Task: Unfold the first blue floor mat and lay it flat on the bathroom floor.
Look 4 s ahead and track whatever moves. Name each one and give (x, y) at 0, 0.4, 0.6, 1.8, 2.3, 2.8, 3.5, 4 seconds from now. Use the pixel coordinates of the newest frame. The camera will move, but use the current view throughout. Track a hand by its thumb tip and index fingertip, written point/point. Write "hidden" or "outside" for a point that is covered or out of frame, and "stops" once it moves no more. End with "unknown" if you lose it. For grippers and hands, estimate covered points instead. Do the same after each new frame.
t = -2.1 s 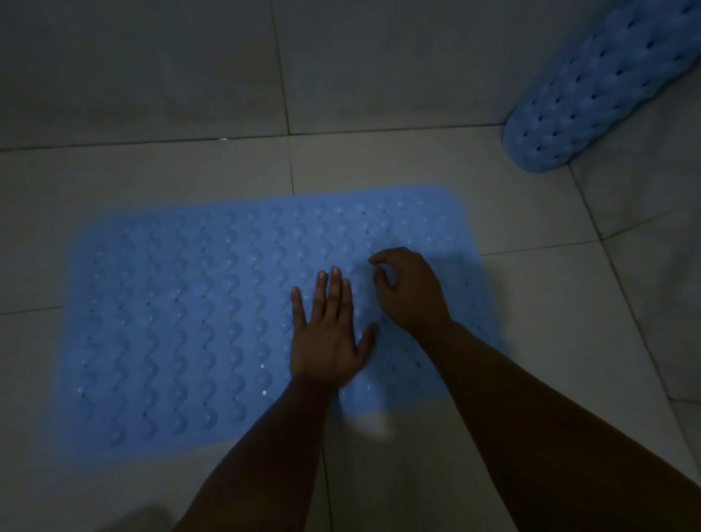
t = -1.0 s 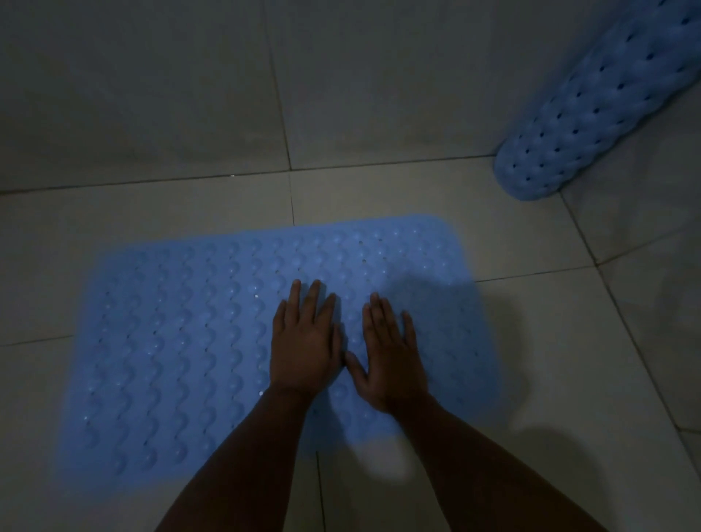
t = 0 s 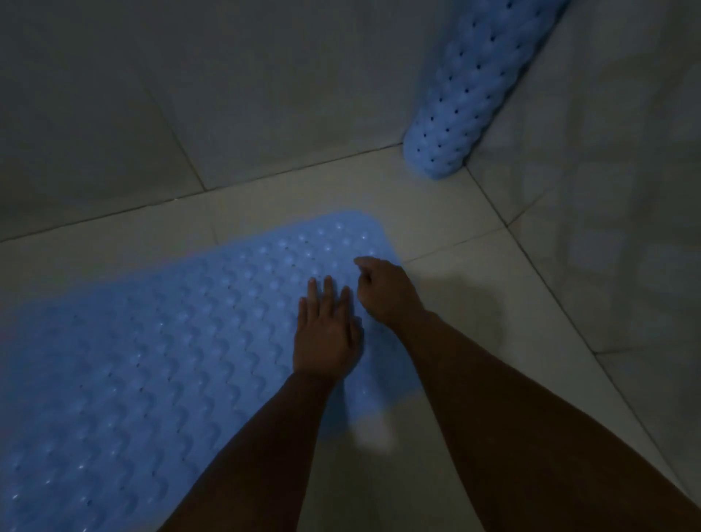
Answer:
left hand: (356, 319)/(343, 292) (386, 344)/(357, 303) (386, 341)/(358, 304) (359, 324)/(352, 296) (394, 346)/(369, 312) (405, 365)/(372, 319) (281, 376)/(271, 345) (261, 370)/(256, 339)
right hand: (364, 276)/(356, 261) (408, 304)/(405, 291) (409, 306)/(405, 294) (368, 336)/(387, 298) (398, 275)/(398, 266) (396, 302)/(397, 299) (299, 371)/(315, 333) (293, 372)/(311, 330)

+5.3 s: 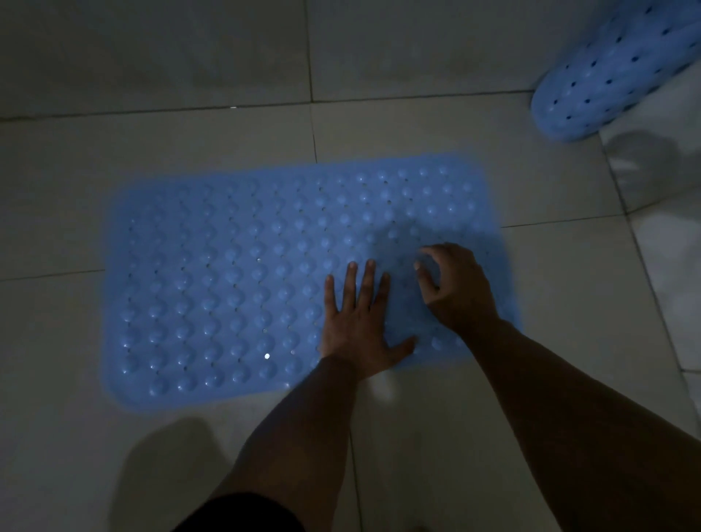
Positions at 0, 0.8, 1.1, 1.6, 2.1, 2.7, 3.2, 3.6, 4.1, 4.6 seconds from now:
left hand: (413, 340)/(382, 276) (244, 313)/(237, 283) (234, 314)/(226, 288) (276, 331)/(262, 293) (299, 334)/(271, 288) (193, 320)/(204, 304) (141, 336)/(134, 307) (125, 329)/(117, 302) (195, 328)/(181, 291) (223, 336)/(192, 291)
right hand: (418, 264)/(425, 251) (267, 336)/(294, 289) (263, 341)/(289, 291) (296, 282)/(298, 271) (295, 285)/(292, 277) (239, 301)/(246, 274) (167, 366)/(192, 310) (162, 372)/(193, 313) (182, 274)/(190, 270) (213, 285)/(208, 281)

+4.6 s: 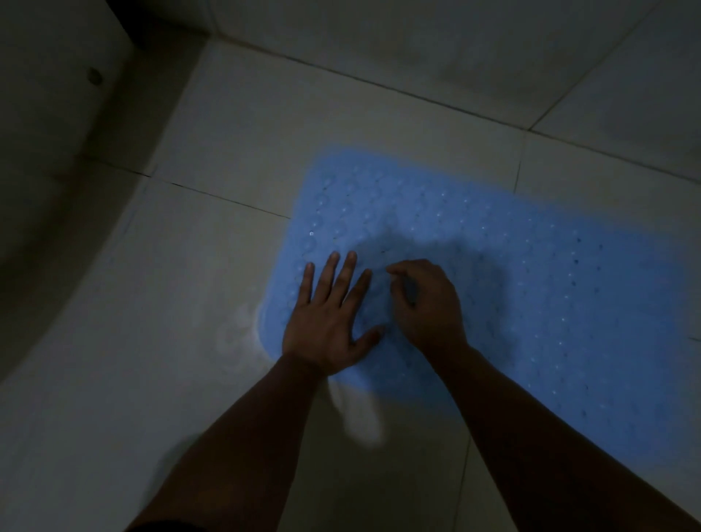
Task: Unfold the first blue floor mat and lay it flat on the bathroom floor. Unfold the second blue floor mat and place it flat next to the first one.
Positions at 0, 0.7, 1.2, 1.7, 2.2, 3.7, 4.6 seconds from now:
left hand: (380, 325)/(363, 271) (236, 282)/(232, 269) (240, 293)/(232, 271) (321, 509)/(311, 384) unknown
right hand: (400, 277)/(393, 270) (259, 317)/(290, 265) (260, 335)/(287, 274) (514, 484)/(472, 387) unknown

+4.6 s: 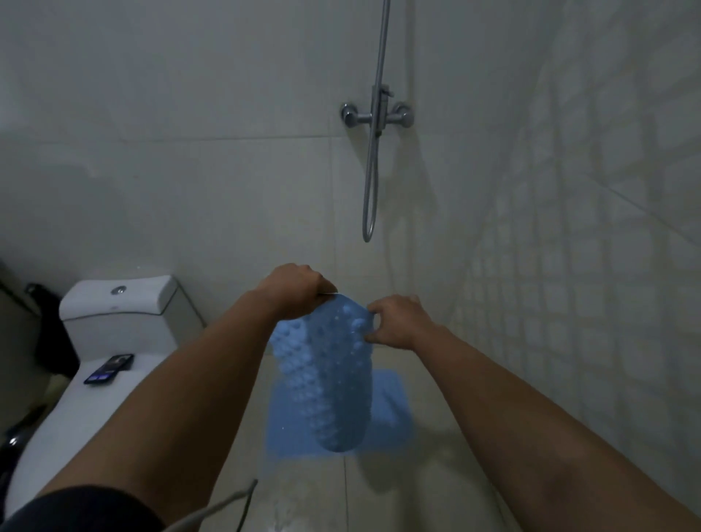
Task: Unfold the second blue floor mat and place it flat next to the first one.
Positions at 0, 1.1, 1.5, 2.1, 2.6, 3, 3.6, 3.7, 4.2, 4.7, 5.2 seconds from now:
blue perforated bath mat: (329, 367) (317, 488) (308, 522) (322, 499) (327, 519) (328, 515) stops
left hand: (332, 292)/(335, 290) (235, 440)/(240, 441) (244, 470)/(247, 471) (313, 492)/(310, 476) (316, 502)/(303, 485) (322, 508)/(306, 487) (326, 501)/(310, 481) (326, 501)/(310, 481) (327, 498)/(313, 482) (292, 491)/(279, 473) (289, 492)/(278, 475)
right hand: (363, 337)/(371, 325) (413, 500)/(416, 508) (391, 484)/(394, 483) (347, 491)/(350, 483) (344, 495)/(361, 479) (343, 490)/(366, 472) (347, 483)/(368, 467) (347, 485)/(367, 467) (351, 486)/(370, 467) (305, 481)/(313, 462) (298, 482)/(302, 465)

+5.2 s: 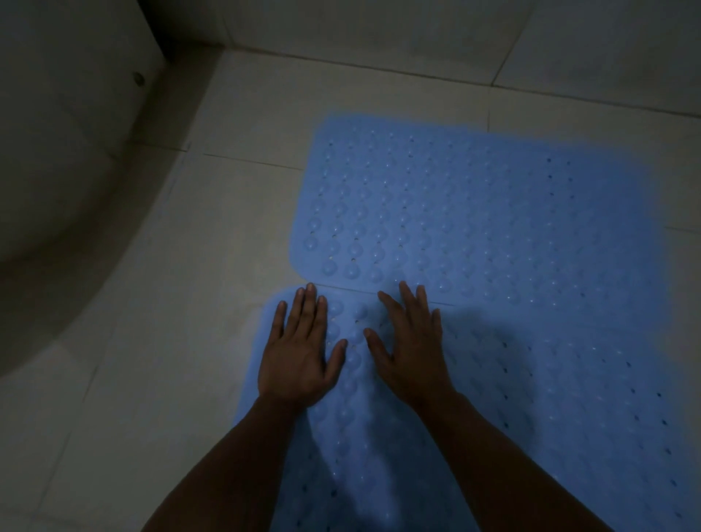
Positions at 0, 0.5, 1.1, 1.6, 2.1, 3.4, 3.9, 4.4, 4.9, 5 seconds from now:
left hand: (341, 341)/(318, 298) (335, 328)/(324, 297) (286, 329)/(284, 301) (272, 317)/(267, 291) (414, 354)/(401, 313) (417, 356)/(406, 313) (404, 340)/(402, 308) (405, 305)/(383, 275) (526, 372)/(487, 315) (523, 371)/(487, 316)
right hand: (371, 329)/(383, 294) (364, 342)/(372, 312) (308, 345)/(337, 303) (304, 348)/(332, 307) (435, 303)/(432, 289) (433, 343)/(441, 312) (419, 346)/(435, 314) (455, 306)/(457, 307) (567, 313)/(556, 305) (570, 312)/(561, 303)

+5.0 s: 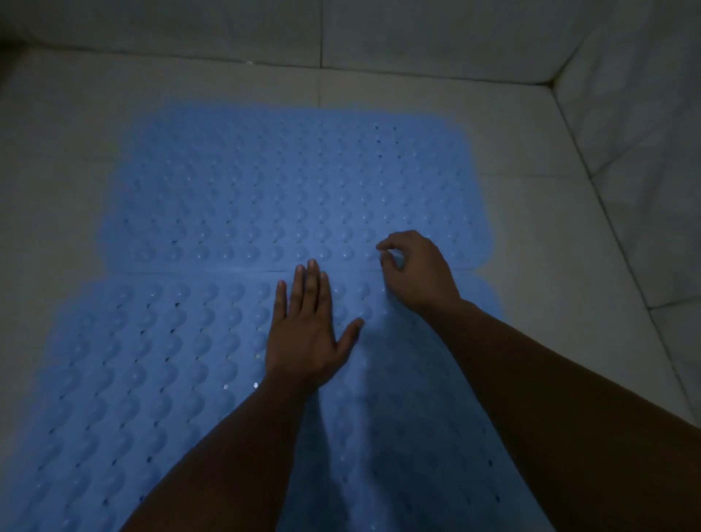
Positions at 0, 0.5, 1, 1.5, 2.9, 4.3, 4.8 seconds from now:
left hand: (357, 323)/(319, 276) (316, 294)/(313, 269) (311, 299)/(308, 265) (312, 296)/(302, 264) (434, 301)/(411, 288) (438, 300)/(423, 279) (422, 298)/(408, 276)
right hand: (385, 254)/(381, 249) (354, 297)/(358, 272) (329, 321)/(354, 283) (329, 327)/(353, 287) (467, 269)/(462, 253) (453, 360)/(475, 318) (449, 363)/(474, 314)

